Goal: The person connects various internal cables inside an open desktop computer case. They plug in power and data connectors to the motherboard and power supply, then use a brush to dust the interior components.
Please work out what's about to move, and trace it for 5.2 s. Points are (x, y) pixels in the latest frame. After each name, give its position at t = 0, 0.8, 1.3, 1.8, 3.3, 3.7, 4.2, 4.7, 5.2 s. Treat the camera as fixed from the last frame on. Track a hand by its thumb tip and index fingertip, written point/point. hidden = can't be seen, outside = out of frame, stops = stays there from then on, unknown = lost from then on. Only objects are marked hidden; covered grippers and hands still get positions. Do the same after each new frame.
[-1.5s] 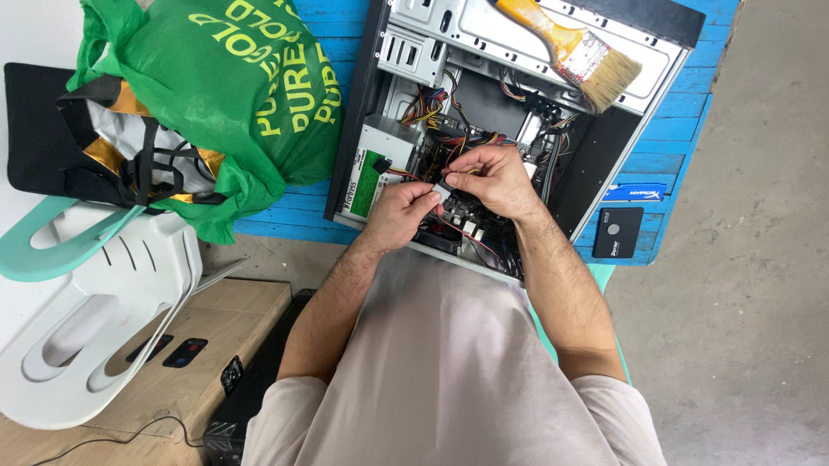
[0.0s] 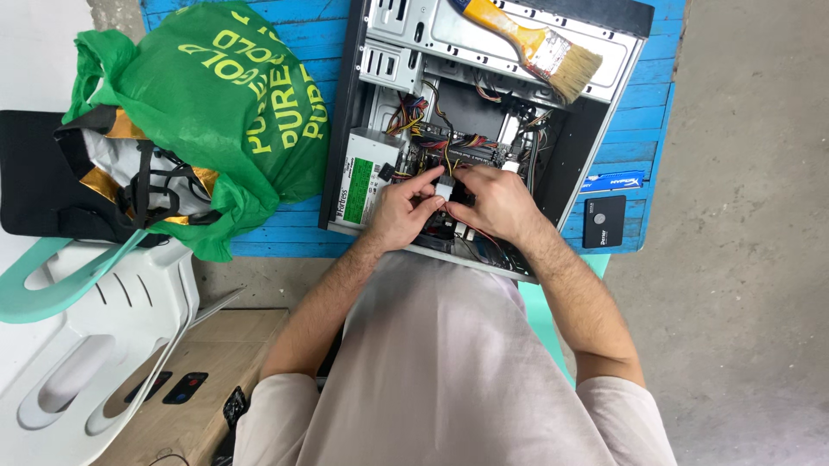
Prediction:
multicolored power cables with white and black connectors: (443, 188) (440, 201) (440, 208) (444, 201) (384, 143) (433, 124) (486, 125) (437, 215) (394, 136)
left hand: (440, 202)/(442, 168) (432, 209)/(438, 188) (435, 213)/(434, 202) (434, 211)/(440, 190) (372, 145)/(382, 126) (422, 159)/(407, 103) (432, 142)/(439, 123) (438, 187)/(447, 174) (379, 135)/(391, 119)
right hand: (451, 207)/(457, 172) (443, 218)/(460, 196) (444, 225)/(461, 208) (449, 223)/(460, 204) (429, 174)/(446, 115) (450, 119)/(448, 94) (520, 123)/(497, 109) (449, 233)/(445, 205) (441, 190)/(434, 178)

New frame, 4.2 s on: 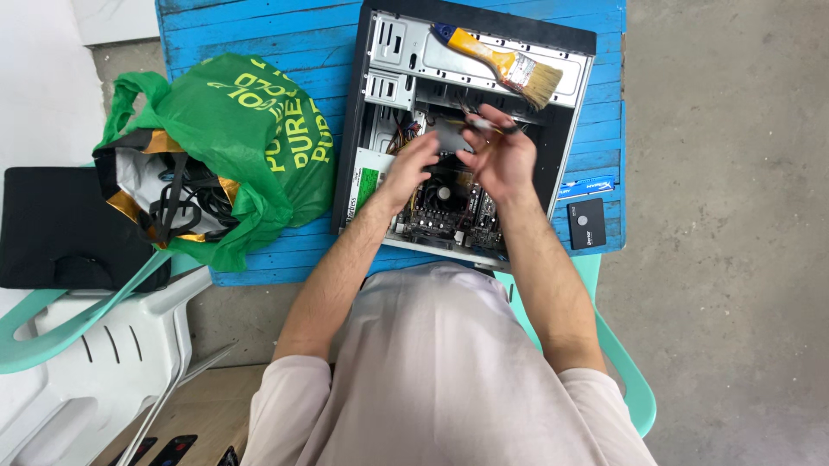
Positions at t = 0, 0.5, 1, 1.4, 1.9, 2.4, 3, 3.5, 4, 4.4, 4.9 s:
multicolored power cables with white and black connectors: (477, 124) (441, 210) (399, 138) (396, 123) (407, 133) (415, 132) (394, 119) (392, 113) (402, 109) (423, 122) (426, 129)
left hand: (432, 143)/(434, 134) (439, 186)/(444, 179) (388, 134)/(396, 123) (379, 123)/(383, 102) (384, 128)/(399, 126) (405, 129)/(402, 109) (356, 101)/(344, 100) (357, 86)/(353, 88) (379, 84)/(381, 109) (395, 112)/(395, 111) (392, 121)/(391, 119)
right hand: (505, 120)/(485, 109) (454, 220)/(448, 198) (443, 184)/(435, 177) (434, 150)/(430, 140) (411, 132)/(414, 129) (415, 128)/(410, 123) (439, 175)/(434, 168) (421, 165)/(429, 154) (413, 117)/(413, 101) (434, 116)/(429, 115) (444, 133)/(435, 126)

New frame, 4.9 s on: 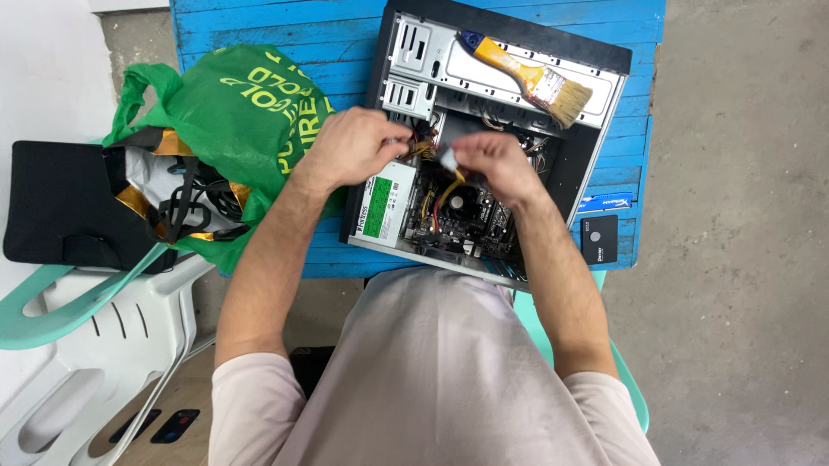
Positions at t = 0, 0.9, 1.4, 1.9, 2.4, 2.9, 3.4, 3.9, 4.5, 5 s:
multicolored power cables with white and black connectors: (438, 154) (453, 187) (434, 164) (413, 132) (431, 102) (431, 128) (441, 117) (443, 118) (454, 112) (441, 124)
left hand: (402, 148)/(401, 143) (443, 211)/(440, 195) (402, 179)/(399, 171) (351, 91)/(361, 78) (413, 86)/(423, 63) (404, 131)/(399, 119) (420, 106)/(428, 108) (438, 100)/(433, 103) (426, 98)/(429, 103) (411, 103)/(428, 101)
right hand: (456, 157)/(447, 149) (454, 137)/(449, 140) (453, 122)/(446, 129) (447, 130)/(448, 121) (448, 123)/(451, 78) (459, 92)/(462, 81) (453, 80)/(448, 98) (451, 95)/(454, 102) (462, 82)/(466, 75) (432, 87)/(436, 83)

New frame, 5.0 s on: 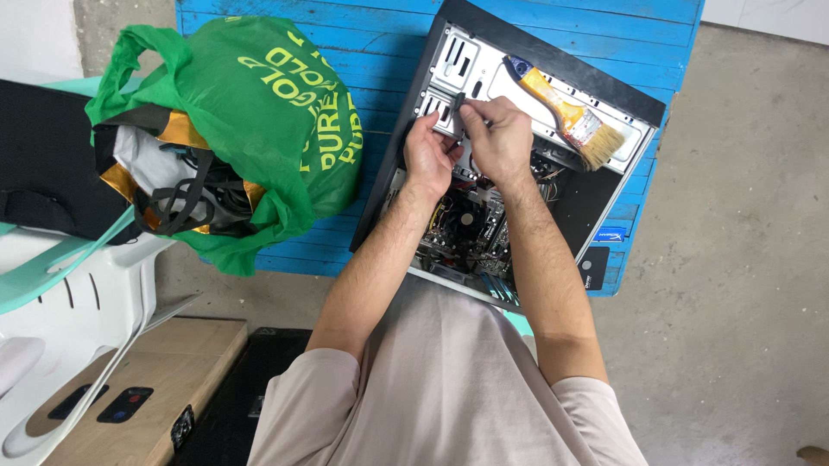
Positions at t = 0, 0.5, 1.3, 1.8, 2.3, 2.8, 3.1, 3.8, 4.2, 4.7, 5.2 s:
multicolored power cables with white and black connectors: (462, 145) (457, 158) (503, 154) (491, 157) (477, 173) (475, 183) (480, 188) (419, 196) (427, 203) (421, 207) (415, 202)
left hand: (432, 114)/(449, 114) (419, 118)/(446, 111) (425, 128)/(435, 119) (483, 163)/(491, 133) (471, 177)/(467, 160) (439, 155)/(433, 138) (439, 155)/(435, 136) (330, 187)/(321, 168) (407, 226)/(396, 183) (410, 222)/(404, 204) (410, 222)/(402, 217)
right hand: (464, 109)/(468, 104) (453, 121)/(457, 119) (512, 100)/(503, 98) (500, 141)/(492, 139) (487, 160)/(476, 146) (496, 168)/(491, 155) (443, 238)/(450, 239) (396, 277)/(403, 273) (395, 285)/(408, 278) (404, 299)/(399, 275) (462, 298)/(458, 266)

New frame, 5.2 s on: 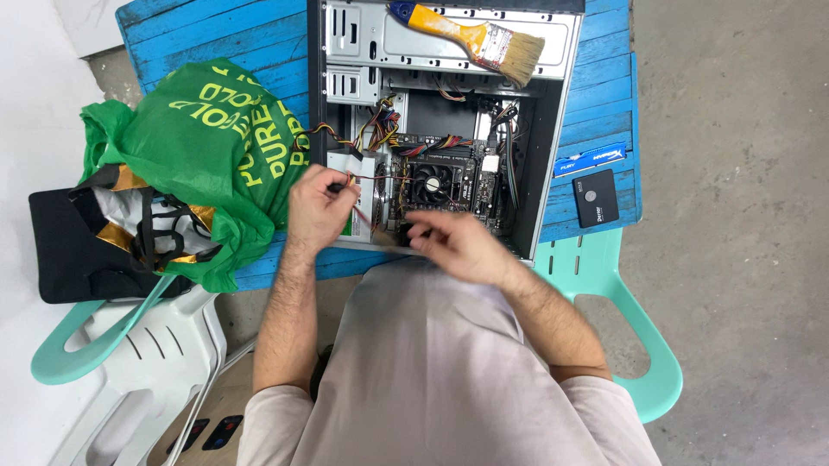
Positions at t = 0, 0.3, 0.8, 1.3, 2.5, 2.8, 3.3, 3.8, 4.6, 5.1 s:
multicolored power cables with white and black connectors: (355, 166) (349, 152) (355, 119) (391, 116) (416, 118) (418, 124) (418, 108) (414, 106) (404, 100) (400, 94)
left hand: (355, 186)/(348, 184) (339, 176)/(334, 166) (328, 126)/(327, 118) (370, 134)/(370, 122) (410, 154)/(404, 129) (385, 140)/(375, 115) (356, 104)/(375, 89) (338, 94)/(380, 71) (334, 93)/(374, 72) (332, 94)/(370, 72)
right hand: (416, 243)/(407, 214) (438, 155)/(438, 133) (418, 121)/(416, 112) (416, 110)/(412, 107) (437, 82)/(437, 89) (426, 92)/(416, 80) (414, 66)/(411, 67) (404, 72)/(403, 69) (426, 90)/(416, 81) (417, 78)/(417, 71)

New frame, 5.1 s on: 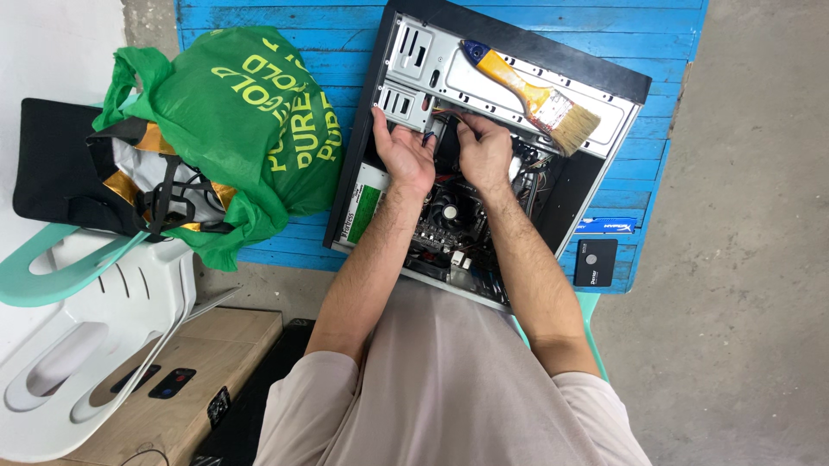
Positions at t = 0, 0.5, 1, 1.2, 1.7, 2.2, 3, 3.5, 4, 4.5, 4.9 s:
left hand: (371, 115)/(413, 96) (377, 112)/(422, 98) (375, 112)/(418, 96) (376, 111)/(416, 93) (392, 114)/(413, 105) (426, 138)/(429, 126) (408, 143)/(396, 149) (403, 149)/(394, 152) (407, 149)/(396, 147) (404, 143)/(395, 136) (402, 143)/(393, 149)
right hand: (462, 124)/(463, 115) (465, 121)/(461, 118) (447, 173)/(436, 131) (437, 163)/(433, 139) (451, 120)/(444, 122) (452, 104)/(452, 101) (444, 109)/(440, 104) (452, 101)/(451, 94) (449, 110)/(450, 100) (443, 112)/(450, 100) (436, 115)/(436, 105)

